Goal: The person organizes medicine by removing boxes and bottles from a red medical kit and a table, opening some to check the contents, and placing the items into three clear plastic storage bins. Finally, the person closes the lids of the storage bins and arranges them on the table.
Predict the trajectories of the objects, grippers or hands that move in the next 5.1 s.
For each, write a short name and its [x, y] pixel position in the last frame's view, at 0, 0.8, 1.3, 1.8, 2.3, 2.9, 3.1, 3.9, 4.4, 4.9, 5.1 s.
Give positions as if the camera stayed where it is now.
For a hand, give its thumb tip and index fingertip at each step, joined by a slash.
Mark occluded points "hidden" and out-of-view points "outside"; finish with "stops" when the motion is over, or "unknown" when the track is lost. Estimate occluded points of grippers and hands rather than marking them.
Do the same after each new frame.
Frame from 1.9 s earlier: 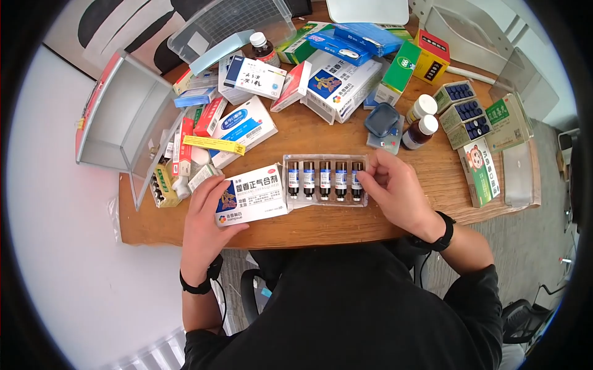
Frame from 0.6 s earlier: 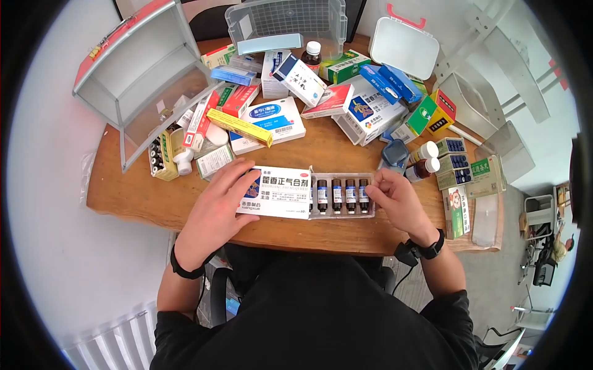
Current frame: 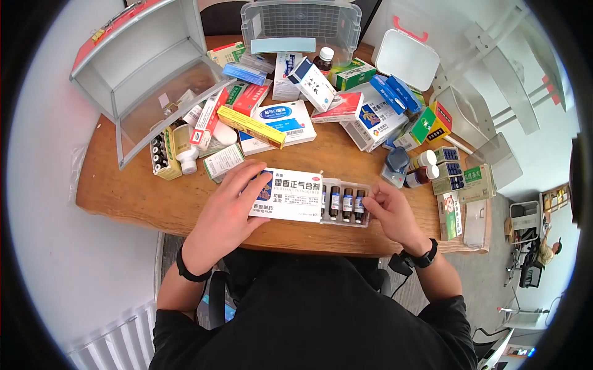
white medicine box with blue picture: [285, 195] [299, 194] [316, 193] [324, 193] [329, 195] [327, 193] [328, 193] [333, 191] [328, 190] [324, 192] [323, 192]
clear tray of five brown vials: [344, 203] [359, 207] [367, 207] [364, 207] hidden hidden hidden hidden hidden hidden hidden
left hand: [263, 219]/[269, 176] [275, 216]/[292, 176] [291, 211]/[310, 175] [300, 213]/[318, 179] [305, 212]/[321, 180] [304, 212]/[320, 180] [303, 212]/[321, 179] [336, 237]/[351, 191] [353, 215]/[361, 180] [325, 222]/[339, 173] [327, 222]/[339, 174]
right hand: [363, 199]/[370, 204] [382, 202]/[387, 207] [384, 205]/[389, 208] [370, 206]/[375, 210] [361, 215]/[353, 214] [360, 202]/[370, 185] [360, 199]/[365, 186] [383, 212]/[383, 196] [367, 209]/[365, 192] [357, 207]/[357, 193] [357, 204]/[356, 193]

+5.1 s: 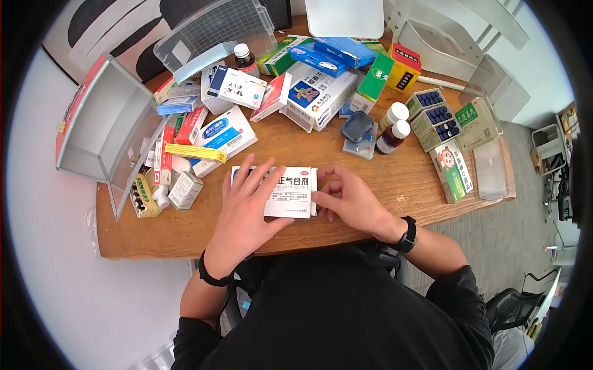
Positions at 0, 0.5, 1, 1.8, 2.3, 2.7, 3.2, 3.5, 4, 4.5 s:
white medicine box with blue picture: [271, 191] [272, 190] [274, 191] [274, 194] [327, 201] [471, 182] [466, 175] [464, 170] stops
left hand: [286, 221]/[280, 170] [285, 219]/[279, 170] [288, 219]/[280, 170] [264, 218]/[262, 176] [299, 239]/[301, 184] [284, 237]/[285, 189] [286, 237]/[282, 197] [282, 238]/[277, 198] [269, 241]/[264, 211] [263, 245]/[251, 225]
right hand: [312, 195]/[315, 180] [309, 197]/[309, 198] [310, 180]/[310, 181] [311, 202]/[316, 182] [361, 195]/[367, 193] [486, 202]/[481, 204] [481, 191]/[474, 199] [482, 189]/[473, 199] [389, 206]/[395, 197] [331, 235]/[345, 231]

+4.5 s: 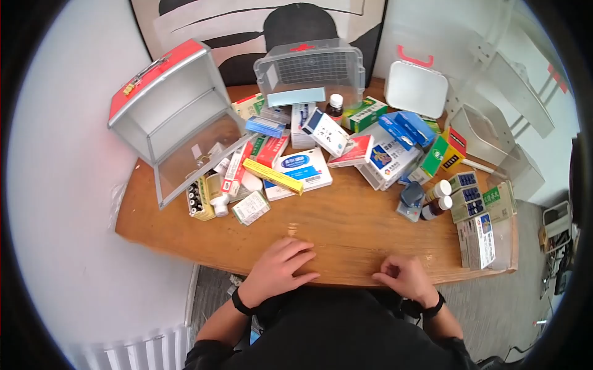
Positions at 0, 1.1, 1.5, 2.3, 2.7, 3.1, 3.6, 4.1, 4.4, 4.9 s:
smoky clear storage bin with hinged lid: [517, 176] [517, 176] [517, 176] [517, 176] [517, 176] [517, 176] [530, 196] hidden hidden [548, 295]
left hand: [316, 275]/[312, 255] [209, 203]/[183, 194] [201, 201]/[178, 189] [273, 95]/[274, 77] [358, 258]/[377, 242] [338, 256]/[354, 239] [325, 251]/[338, 229] [341, 263]/[355, 242] [417, 343]/[444, 292] [405, 340]/[430, 301]
right hand: [375, 277]/[386, 275] [386, 273]/[397, 274] [385, 272]/[395, 274] [418, 270]/[426, 276] [515, 257]/[517, 261] [520, 201]/[525, 204] [532, 215]/[529, 219] unknown

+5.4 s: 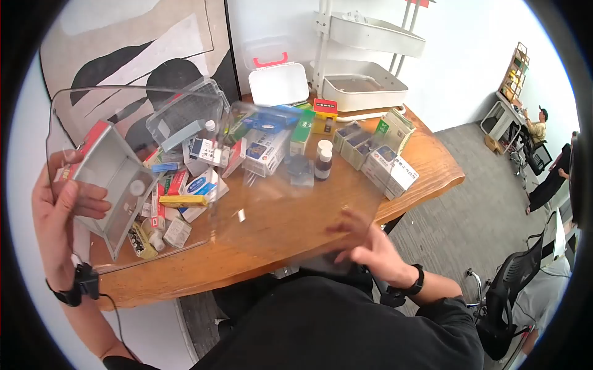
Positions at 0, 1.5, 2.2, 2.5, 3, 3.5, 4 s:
white medicine box with blue picture: [392, 170] [392, 170] [392, 170] [392, 170] [392, 170] [392, 166] [358, 166]
smoky clear storage bin with hinged lid: [301, 190] [265, 215] [265, 219] [265, 214] stops
left hand: [73, 178]/[79, 155] [159, 162]/[141, 140] [206, 203]/[203, 192] [223, 230]/[200, 204] [255, 276]/[224, 226] [255, 274]/[223, 223] [254, 271]/[226, 220]
right hand: [351, 251]/[343, 210] [325, 240]/[317, 222] [435, 71]/[446, 51] [363, 195]/[362, 179] [393, 177]/[407, 151] [390, 185]/[402, 156] [369, 191]/[366, 146]

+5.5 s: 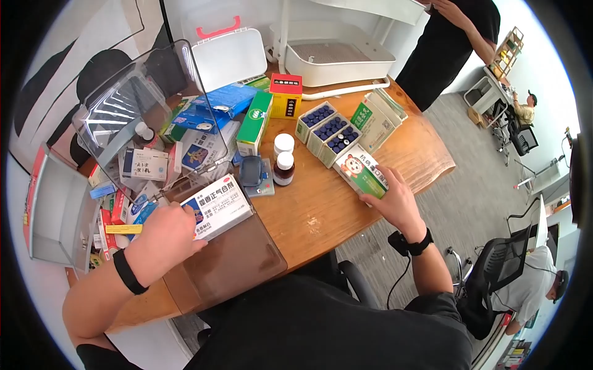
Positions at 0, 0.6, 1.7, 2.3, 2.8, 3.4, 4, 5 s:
white medicine box with blue picture: [216, 207] [211, 208] [200, 212] [208, 207] stops
open box of vials with blue and white caps: [340, 143] [340, 144] [228, 242] [249, 244] [255, 245] [265, 247] [258, 243] [258, 243]
green and white box with cartoon tiger: [362, 174] [334, 185] [334, 185] [334, 185] [334, 185] [365, 177] [356, 180] [356, 180]
left hand: [201, 247]/[182, 221] [190, 256]/[171, 234] [172, 253]/[159, 236] [202, 260]/[194, 243] [221, 234]/[225, 221] [237, 230]/[239, 224] [207, 247]/[199, 227] [187, 251]/[176, 234]
right hand: [363, 197]/[379, 169] [329, 154]/[347, 119] [253, 266]/[209, 236] [267, 268]/[235, 243] [321, 213]/[316, 185] [371, 206]/[387, 168] [339, 147]/[324, 123] [344, 144]/[327, 121]

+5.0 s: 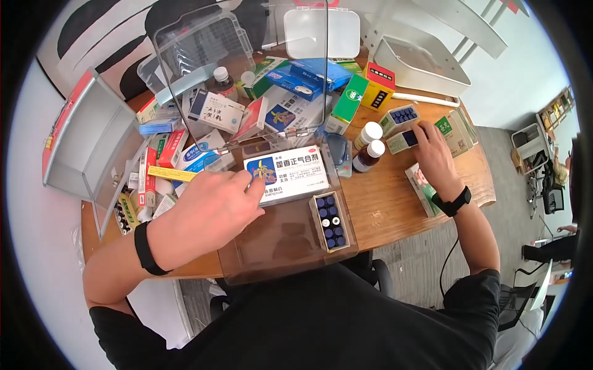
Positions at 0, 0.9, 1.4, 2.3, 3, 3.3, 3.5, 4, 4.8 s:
open box of blue-capped vials: [407, 140] [295, 225] [301, 233] [314, 239] [309, 229] stops
green and white box with cartoon tiger: [424, 190] [424, 190] [424, 190] [424, 190] [432, 189] [428, 190] [333, 243] [240, 234] [262, 244]
left hand: [255, 215]/[250, 193] [262, 228]/[261, 198] [267, 220]/[263, 222] [292, 223]/[289, 217] [229, 201]/[224, 170] [232, 219]/[222, 186] [267, 244]/[256, 187] [233, 222]/[223, 206] [242, 235]/[239, 218]
right hand: [421, 149]/[414, 124] [298, 237]/[323, 210] [320, 212]/[334, 193] [407, 132]/[407, 103] [433, 211]/[449, 181] [437, 222]/[454, 178] [369, 275]/[375, 217] [319, 261]/[316, 221] [325, 249]/[322, 232]

